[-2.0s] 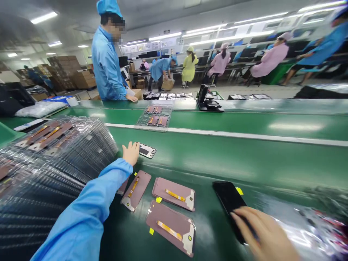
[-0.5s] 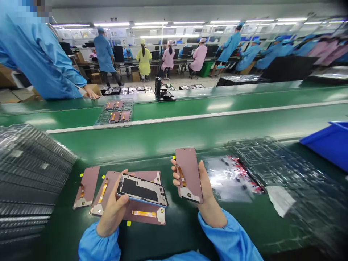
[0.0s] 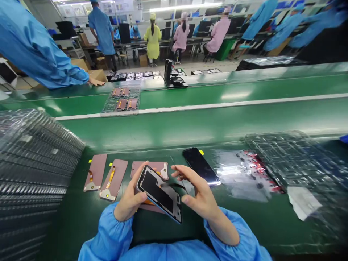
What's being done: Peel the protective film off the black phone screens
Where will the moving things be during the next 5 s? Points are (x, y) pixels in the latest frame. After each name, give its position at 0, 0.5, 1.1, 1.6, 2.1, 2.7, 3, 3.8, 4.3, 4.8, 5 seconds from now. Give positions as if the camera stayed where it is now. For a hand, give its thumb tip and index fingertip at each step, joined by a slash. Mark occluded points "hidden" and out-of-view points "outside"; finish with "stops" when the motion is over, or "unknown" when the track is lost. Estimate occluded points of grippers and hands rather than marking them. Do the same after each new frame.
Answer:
phone mid-frame with black and silver inside: (159, 193) (150, 184) (148, 187) (148, 187) (148, 189) (150, 192) (151, 192) (160, 192) (153, 186) (167, 167) (167, 167)
black phone screen with pink back: (178, 184) (165, 189) (161, 191) (160, 191) (160, 192) (164, 193) (166, 193) (160, 190) (153, 185) (167, 166) (167, 166)
left hand: (145, 193)/(146, 163) (157, 203)/(153, 165) (160, 207)/(155, 166) (160, 208)/(155, 167) (161, 210)/(155, 166) (161, 219)/(156, 170) (161, 221)/(155, 172) (141, 174)/(149, 173) (138, 169)/(154, 167) (162, 191)/(158, 197) (162, 191)/(158, 199)
right hand: (184, 199)/(177, 167) (163, 214)/(162, 176) (159, 216)/(159, 180) (158, 218)/(159, 181) (159, 220)/(159, 182) (160, 224)/(160, 186) (161, 230)/(160, 189) (178, 189)/(169, 179) (177, 199)/(164, 196) (184, 190)/(173, 182) (185, 190)/(173, 183)

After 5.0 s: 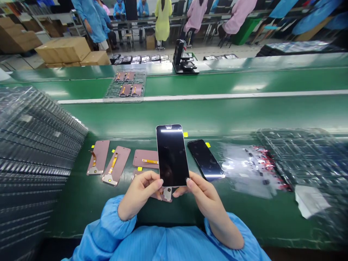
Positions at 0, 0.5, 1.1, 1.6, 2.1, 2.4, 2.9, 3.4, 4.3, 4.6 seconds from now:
phone mid-frame with black and silver inside: (172, 156) (174, 155) (172, 156) (156, 168) (135, 126) (101, 126) stops
black phone screen with pink back: (172, 155) (174, 155) (172, 155) (156, 168) (135, 125) (101, 125) stops
black phone screen with pink back: (116, 165) (116, 165) (116, 165) (116, 165) (116, 165) (116, 165) (119, 167) (108, 212) (148, 191) (170, 187)
left hand: (165, 180)/(159, 187) (170, 187)/(165, 190) (169, 185)/(160, 196) (147, 146)/(152, 145) (129, 113)/(127, 112) (111, 135)/(112, 132) (132, 179)/(119, 166) (128, 252)/(108, 212) (144, 217)/(150, 197) (164, 207)/(167, 185)
right hand: (188, 180)/(176, 173) (189, 181)/(178, 172) (190, 179)/(173, 175) (178, 177)/(165, 175) (171, 180)/(167, 174) (171, 183)/(167, 176) (168, 186)/(165, 179) (167, 191)/(164, 184) (173, 178)/(165, 169) (181, 166)/(181, 170)

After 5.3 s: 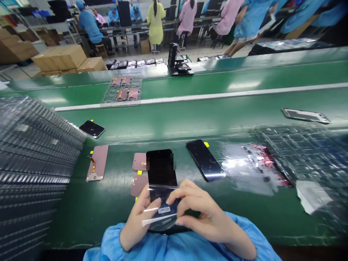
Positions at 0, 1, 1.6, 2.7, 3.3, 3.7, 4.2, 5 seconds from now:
black phone screen with pink back: (162, 185) (163, 187) (164, 188) (163, 188) (146, 171) (149, 172) (161, 178) (170, 185)
left hand: (160, 198)/(164, 185) (158, 208)/(160, 184) (158, 211)/(162, 188) (159, 212)/(161, 185) (153, 186)/(141, 166) (155, 188)/(140, 167) (158, 189)/(158, 175) (162, 193)/(166, 178)
right hand: (177, 218)/(180, 221) (195, 208)/(197, 213) (196, 209)/(197, 214) (196, 209)/(196, 213) (159, 250)/(158, 247) (158, 258)/(155, 250) (182, 204)/(183, 208) (159, 152)/(168, 156)

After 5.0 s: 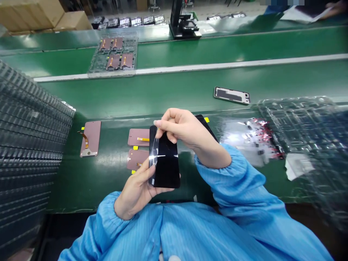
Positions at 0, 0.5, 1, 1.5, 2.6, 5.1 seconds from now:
black phone screen with pink back: (164, 157) (165, 157) (163, 156) (163, 156) (53, 142) (80, 138)
left hand: (157, 165)/(160, 152) (157, 166)/(159, 152) (156, 166)/(157, 152) (156, 166)/(158, 152) (64, 156)/(55, 143) unknown
right hand: (154, 121)/(163, 128) (155, 122)/(164, 128) (155, 125)/(166, 129) (156, 126)/(166, 129) (163, 143)/(158, 137) (174, 142)/(165, 132)

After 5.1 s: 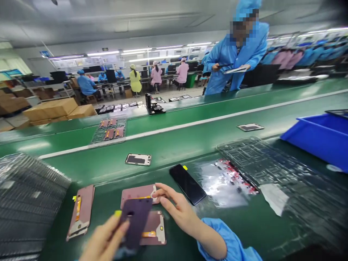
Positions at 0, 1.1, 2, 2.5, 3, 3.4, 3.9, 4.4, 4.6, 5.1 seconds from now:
black phone screen with pink back: hidden (162, 242) (138, 202) (143, 202) (168, 205) (175, 193) (176, 190) (180, 190) (182, 189) (167, 201)
phone mid-frame with black and silver inside: (138, 159) (138, 159) (138, 159) (138, 159) (138, 159) (97, 173) (102, 157) (117, 188) (137, 207) (130, 214)
clear protective film: hidden (163, 238) (215, 219) (225, 183) (222, 185) stops
right hand: (160, 198)/(154, 190) (159, 206)/(156, 207) (237, 184)/(231, 188) (230, 174)/(233, 174) (173, 186)/(160, 214) (177, 178)/(163, 188) (180, 172)/(162, 185) (187, 181)/(175, 173) (187, 197)/(177, 175) (172, 229)/(165, 193)

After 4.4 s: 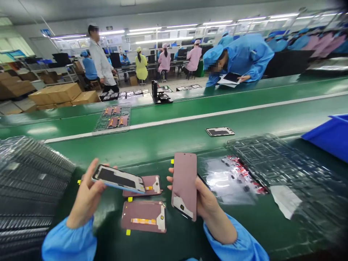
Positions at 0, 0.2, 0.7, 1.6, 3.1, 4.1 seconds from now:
black phone screen with pink back: (184, 186) (188, 185) (170, 195) (154, 216) (154, 220) (154, 220)
phone mid-frame with black and silver inside: (119, 179) (143, 207) (143, 220) (121, 216) (126, 218) (131, 218)
left hand: (103, 175)/(98, 160) (123, 212)/(126, 181) (128, 226)/(134, 186) (145, 237)/(141, 190) (148, 246)/(143, 192) (144, 254)/(143, 194)
right hand: (194, 178)/(180, 167) (194, 195)/(183, 170) (174, 224)/(168, 188) (159, 246)/(150, 207) (159, 244)/(151, 212) (157, 256)/(149, 215)

